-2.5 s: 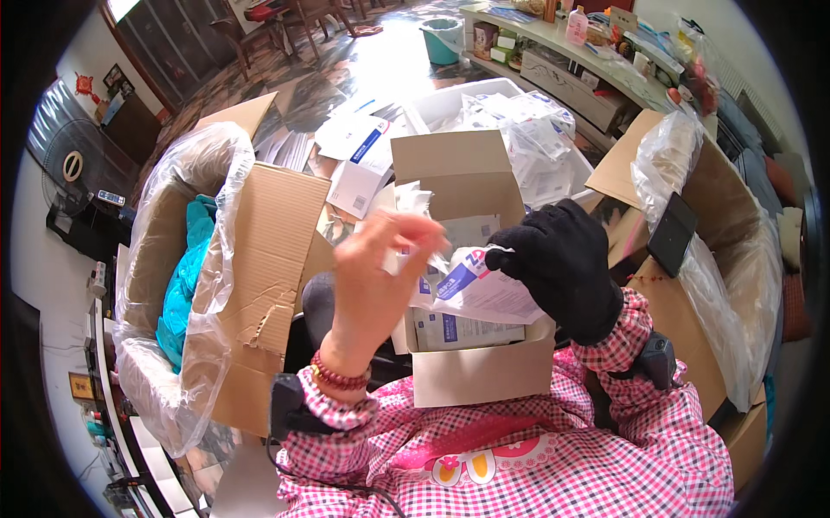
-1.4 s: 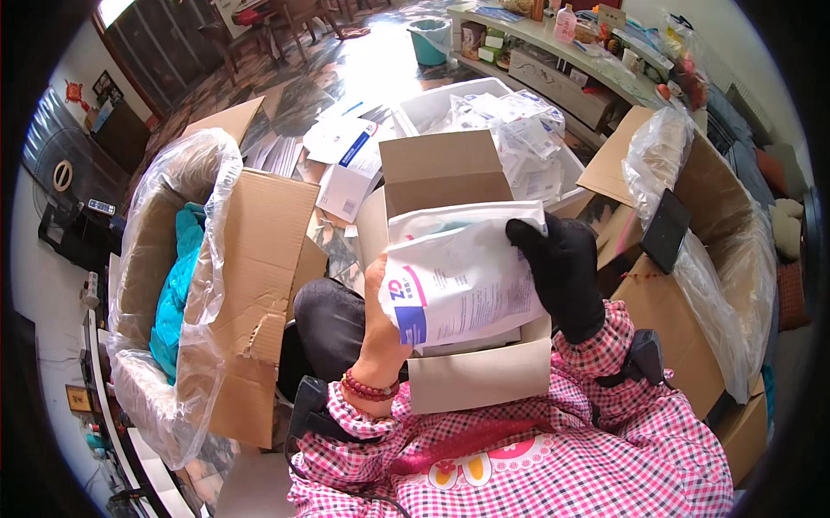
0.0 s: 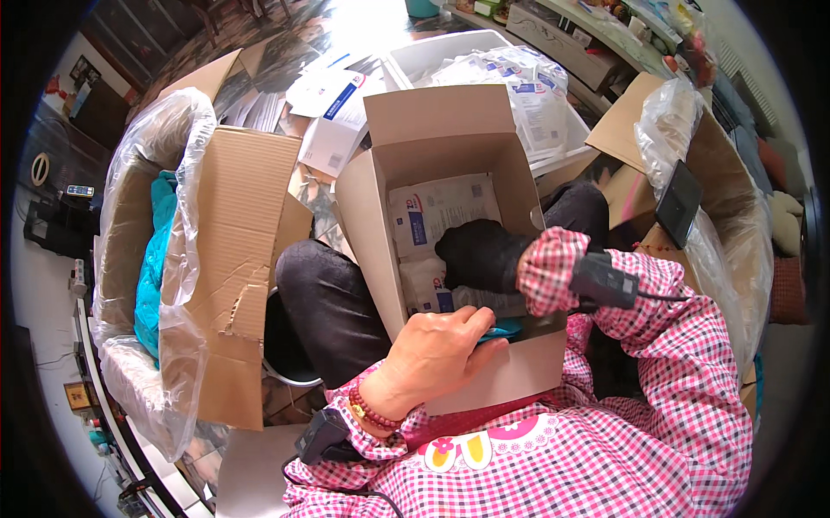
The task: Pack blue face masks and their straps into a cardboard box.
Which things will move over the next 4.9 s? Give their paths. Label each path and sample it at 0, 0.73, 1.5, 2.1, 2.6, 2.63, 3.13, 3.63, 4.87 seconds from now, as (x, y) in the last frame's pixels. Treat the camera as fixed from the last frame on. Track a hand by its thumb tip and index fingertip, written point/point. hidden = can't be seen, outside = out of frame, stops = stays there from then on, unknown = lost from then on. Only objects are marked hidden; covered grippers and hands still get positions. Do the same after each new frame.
small open cardboard box: (454, 246) (473, 239) stops
white printed mask pouches: (434, 285) (450, 283) (482, 263) (470, 277) (488, 277) (489, 278) (488, 279) (473, 275) (487, 267)
teal masks with white straps: (499, 330) (472, 334) stops
left hand: (500, 346)/(481, 327) (441, 283)/(423, 237) (441, 214)/(429, 199) (457, 197)/(450, 213) (468, 173)/(459, 202) (467, 171)/(458, 200) (467, 192)/(445, 209) (472, 171)/(463, 203) (445, 208)/(440, 199)
right hand: (453, 285)/(456, 266) (476, 275)/(478, 254) (465, 229)/(466, 209) (476, 232)/(470, 226) (491, 219)/(490, 207) (490, 213)/(490, 200) (462, 227)/(455, 212) (488, 226)/(474, 214) (464, 219)/(465, 193)

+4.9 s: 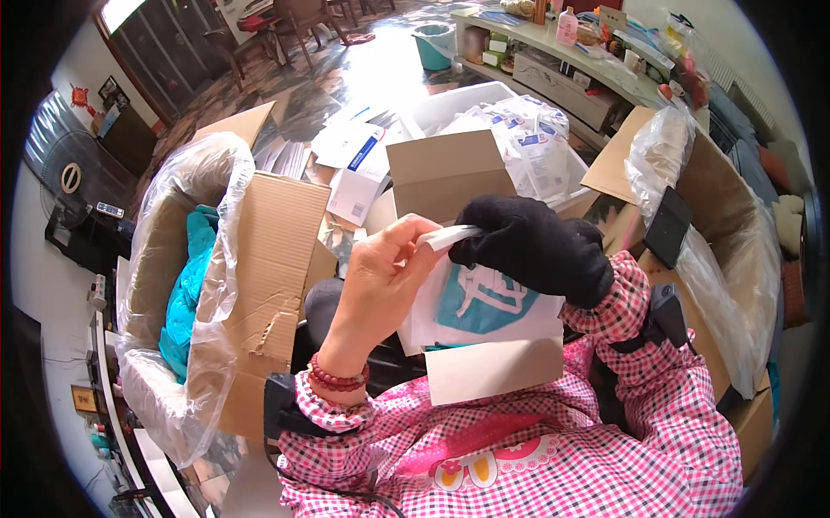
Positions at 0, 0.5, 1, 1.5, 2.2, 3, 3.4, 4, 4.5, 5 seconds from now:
small open cardboard box: (464, 259) (464, 259) (464, 259) (464, 259) (464, 259) (464, 259) (464, 259) (459, 257) (466, 266) (463, 277)
white printed mask pouches: (482, 293) (484, 306) (469, 269) (517, 271) (518, 283) (490, 219) (585, 139) (522, 149) hidden hidden
white printed mask pouches: (465, 230) (465, 230) (465, 230) (465, 230) (465, 230) (465, 230) (465, 230) (465, 230) (435, 268) (430, 285)
teal masks with white straps: (485, 298) (484, 306) (500, 286) (517, 265) (518, 281) (489, 235) (454, 259) (492, 327) (497, 338) (496, 339)
left hand: (446, 246)/(443, 239) (455, 223)/(444, 246) (425, 209)/(425, 226) (460, 236)/(451, 226) (498, 285)/(491, 267) (479, 258)/(477, 223) (427, 276)/(430, 255) (496, 382)/(491, 332) (480, 368)/(494, 353) (477, 370)/(482, 356)
right hand: (462, 254)/(464, 234) (462, 259)/(457, 246) (490, 319)/(499, 306) (510, 226)/(537, 214) (491, 239)/(501, 226) (545, 194)/(534, 191) (622, 149)/(615, 136) (538, 115)/(529, 117) (440, 260)/(446, 246) (446, 270)/(447, 257)

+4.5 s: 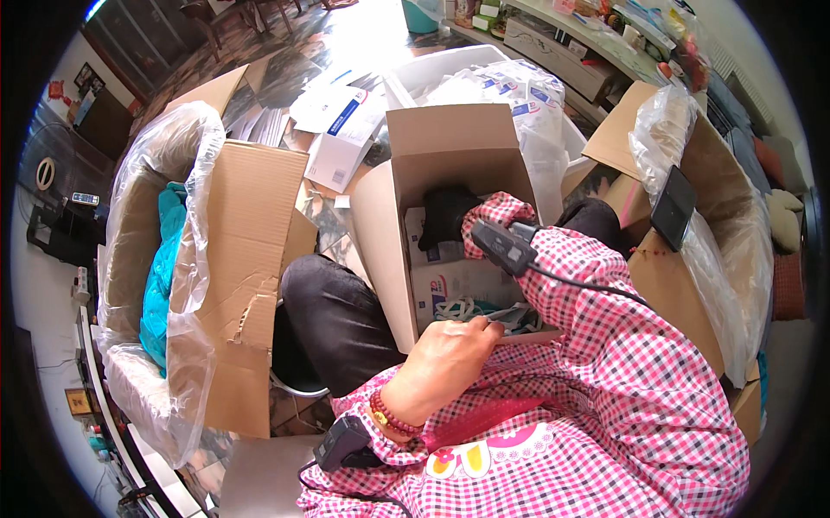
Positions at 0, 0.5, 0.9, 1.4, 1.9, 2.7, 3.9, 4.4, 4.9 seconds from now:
small open cardboard box: (460, 240) (456, 250) (461, 238) (461, 238) (461, 238) (461, 238) (445, 206) (411, 194) (439, 188)
white printed mask pouches: (425, 241) (421, 259) (431, 243) (503, 309) (493, 290) (522, 283) (483, 128) hidden hidden
teal masks with white straps: (493, 316) (492, 317) (474, 311) stops
left hand: (476, 350)/(491, 333) (473, 351)/(478, 337) (447, 273)/(424, 263) (455, 227)/(434, 241) (404, 204)/(394, 220) (436, 270)/(437, 239) (427, 291)/(427, 280) (431, 281)/(430, 267) (487, 307)/(463, 290)
right hand: (428, 230)/(434, 215) (435, 241)/(435, 226) (448, 223)/(443, 206) (452, 257)/(452, 240) (498, 272)/(525, 251) (463, 243)/(478, 223) (488, 113)/(512, 110) (471, 173)/(488, 164) (490, 149)/(504, 142)

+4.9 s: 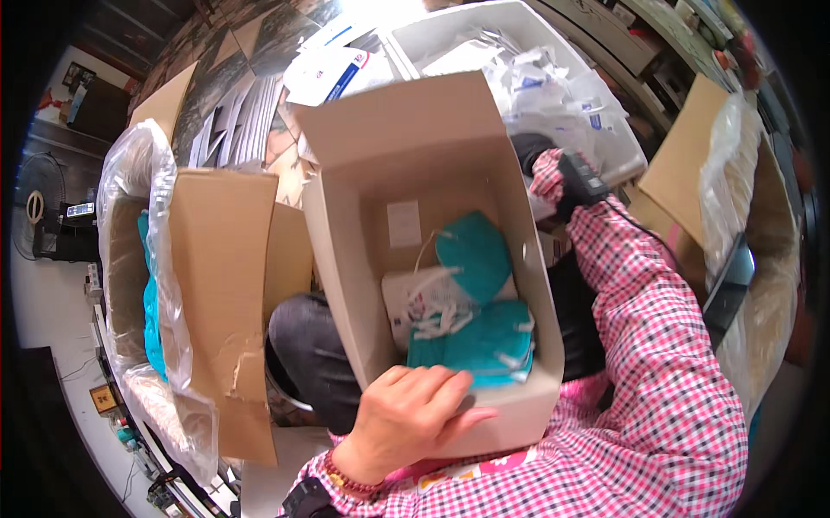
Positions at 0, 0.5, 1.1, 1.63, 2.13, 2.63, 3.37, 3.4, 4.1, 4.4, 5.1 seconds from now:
small open cardboard box: (434, 265) (439, 312) (432, 327) (465, 373) stops
white printed mask pouches: (421, 300) (421, 300) (428, 355) (440, 366) (474, 389) (450, 399) (451, 411) (451, 413) (452, 437) (452, 403) (485, 447)
left hand: (481, 406)/(457, 386) (483, 413)/(478, 409) (496, 419)/(489, 414) (419, 381)/(410, 356) (427, 380)/(414, 382) (399, 371)/(390, 364) (438, 387)/(417, 379) (435, 390)/(415, 381) (447, 397)/(416, 395) (417, 350)/(397, 369) (416, 407)/(389, 400)
right hand: (512, 132)/(530, 122) (439, 330)/(444, 288) (422, 345)/(428, 320) (422, 349)/(421, 336) (470, 371)/(474, 338) (477, 373)/(486, 336) (457, 390)/(462, 360) (453, 392)/(458, 360) (435, 402)/(440, 387) (441, 425)/(435, 419) (529, 400)/(523, 400)

